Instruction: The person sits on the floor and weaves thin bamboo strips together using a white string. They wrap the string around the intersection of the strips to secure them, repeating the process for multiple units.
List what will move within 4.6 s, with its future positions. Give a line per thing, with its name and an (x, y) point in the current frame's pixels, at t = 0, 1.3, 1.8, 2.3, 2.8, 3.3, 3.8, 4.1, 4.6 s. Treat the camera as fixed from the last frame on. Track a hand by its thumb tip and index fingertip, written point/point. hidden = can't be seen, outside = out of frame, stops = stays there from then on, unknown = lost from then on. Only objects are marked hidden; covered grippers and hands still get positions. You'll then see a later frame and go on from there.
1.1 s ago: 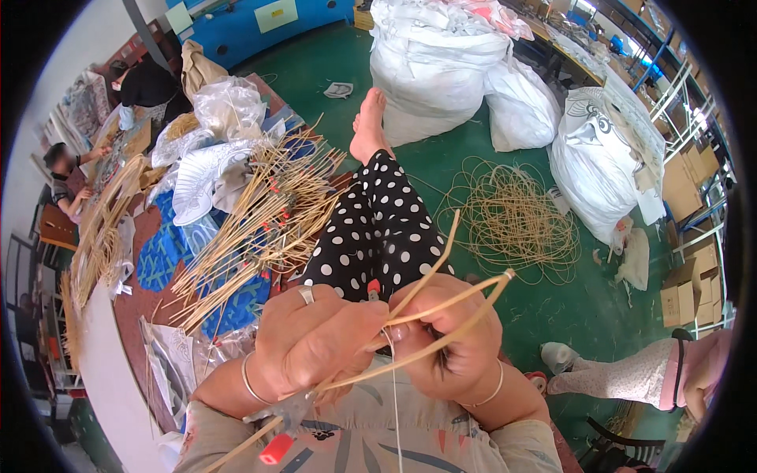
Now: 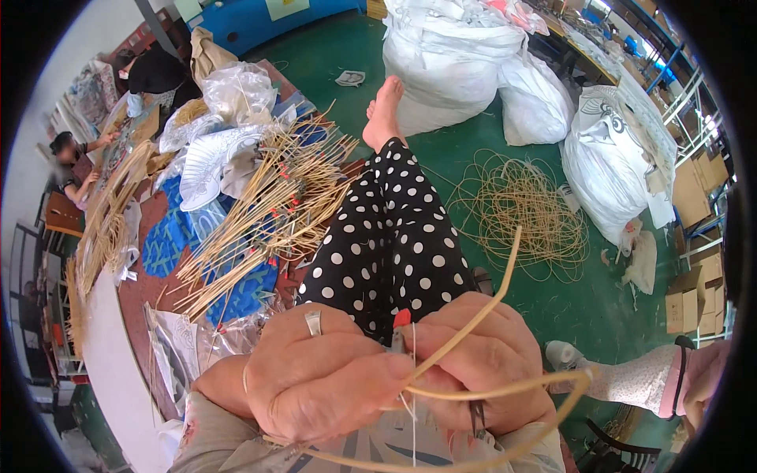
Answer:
bent bamboo strip frame: (414, 393) (395, 334) (400, 390) (384, 256) (370, 278) (382, 276) (370, 272) (368, 271) (365, 268)
white string: (414, 426) (471, 399) (422, 426) (393, 349) (392, 354) (413, 360) (405, 358) (408, 352) (402, 359)
metal clip with red tip: (401, 329) (384, 292) (381, 335) hidden hidden hidden hidden hidden hidden
metal clip with red tip: hidden (260, 428) (297, 340) (325, 278) (255, 286) (282, 293) (287, 287) (285, 278) (285, 279)
small black thread snips: (477, 416) (548, 394) (468, 440) (450, 360) (434, 299) (424, 286) (416, 280) (401, 273) (405, 275)
left hand: (408, 381)/(411, 360) (379, 323)/(380, 308) (393, 385)/(385, 371) (382, 266)/(385, 255) (393, 315)/(382, 271) (405, 314)/(400, 259) (394, 305)/(387, 257) (388, 304)/(383, 251) (385, 304)/(378, 251)
right hand: (395, 377)/(413, 339) outside (398, 388)/(423, 375) (392, 267)/(404, 263) (412, 314)/(443, 275) (399, 296)/(424, 272) (394, 289)/(409, 272) (406, 282)/(415, 266) (388, 288)/(405, 265)

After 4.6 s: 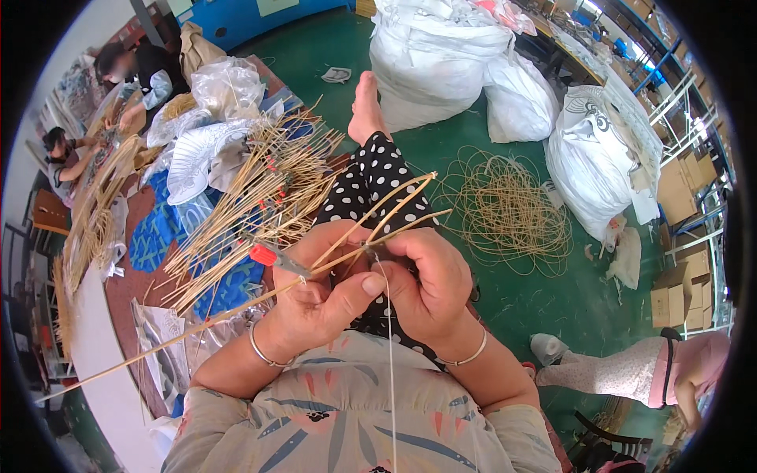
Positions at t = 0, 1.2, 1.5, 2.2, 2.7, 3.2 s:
bent bamboo strip frame: (352, 248) (213, 220) (185, 242) (290, 287) (297, 297) (178, 299)
metal clip with red tip: hidden (321, 277) (289, 296) hidden hidden hidden
metal clip with red tip: (277, 259) (166, 216) (143, 241) (272, 270) (266, 239) hidden
left hand: (373, 282)/(365, 232) (215, 207)/(236, 205) (195, 228)/(210, 227) (314, 302)/(313, 297) (324, 310)/(325, 310) (184, 280)/(195, 287)
right hand: (375, 269)/(390, 246) (328, 291)/(326, 286) (300, 304)/(293, 282) (276, 266)/(278, 240) (270, 230)/(282, 219) (319, 265)/(311, 256)

